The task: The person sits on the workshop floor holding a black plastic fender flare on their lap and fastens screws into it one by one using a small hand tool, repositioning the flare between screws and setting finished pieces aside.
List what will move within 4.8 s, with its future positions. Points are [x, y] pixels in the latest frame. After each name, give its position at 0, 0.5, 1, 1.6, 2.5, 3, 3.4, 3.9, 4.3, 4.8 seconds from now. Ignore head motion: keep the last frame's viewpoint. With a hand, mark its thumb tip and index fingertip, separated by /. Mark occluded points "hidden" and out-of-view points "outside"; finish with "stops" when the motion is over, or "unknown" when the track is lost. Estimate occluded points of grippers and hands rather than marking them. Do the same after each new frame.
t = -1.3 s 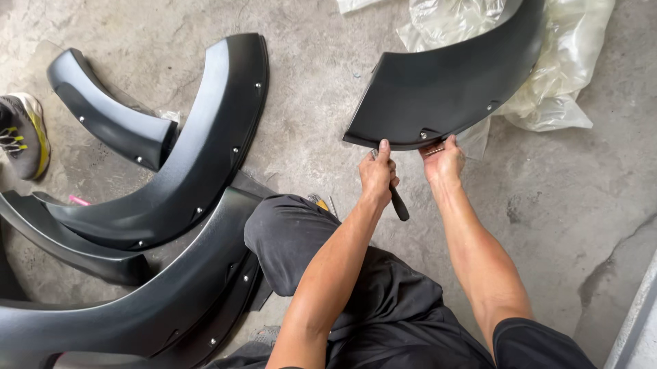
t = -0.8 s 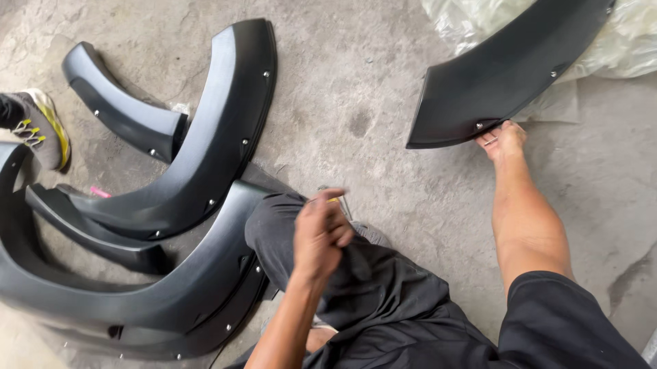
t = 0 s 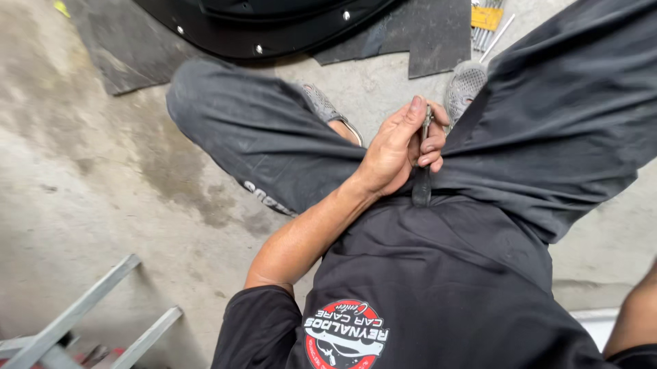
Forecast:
short black fender flare with red tape edge: outside outside outside outside outside [158, 135] outside outside [121, 193] [218, 197]
small ratchet wrench with black handle: [424, 159] [380, 156] [269, 4] outside outside [92, 125] [196, 167] [213, 214] [242, 216] [303, 210]
left hand: [415, 101]/[441, 124] [374, 88]/[407, 109] outside outside outside [94, 96]/[128, 108] [190, 147]/[231, 170] [212, 191]/[237, 204] [203, 193]/[256, 209] [278, 189]/[309, 174]
right hand: [635, 87]/[621, 67] outside outside outside outside [464, 55]/[451, 58] outside [344, 220]/[279, 156] [442, 59]/[396, 29] [446, 127]/[434, 138]

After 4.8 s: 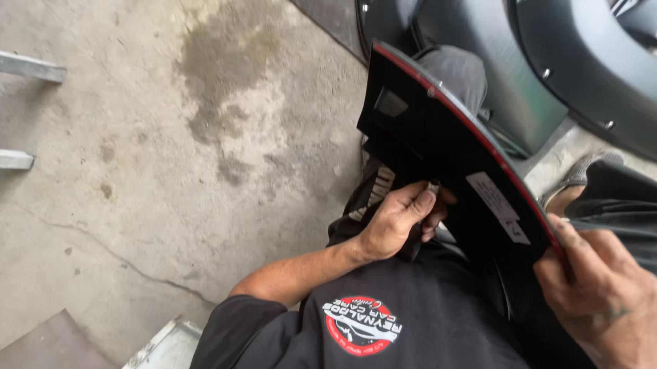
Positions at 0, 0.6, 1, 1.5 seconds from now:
short black fender flare with red tape edge: [467, 169] [503, 165] [539, 146] [461, 160]
small ratchet wrench with black handle: [422, 217] [426, 107] [441, 89] hidden
left hand: [432, 191]/[453, 202] [425, 112]/[437, 100] [439, 98]/[457, 83] [388, 124]/[415, 121]
right hand: [564, 256]/[554, 255] [601, 259]/[616, 234] [633, 240]/[637, 221] [592, 268]/[604, 240]

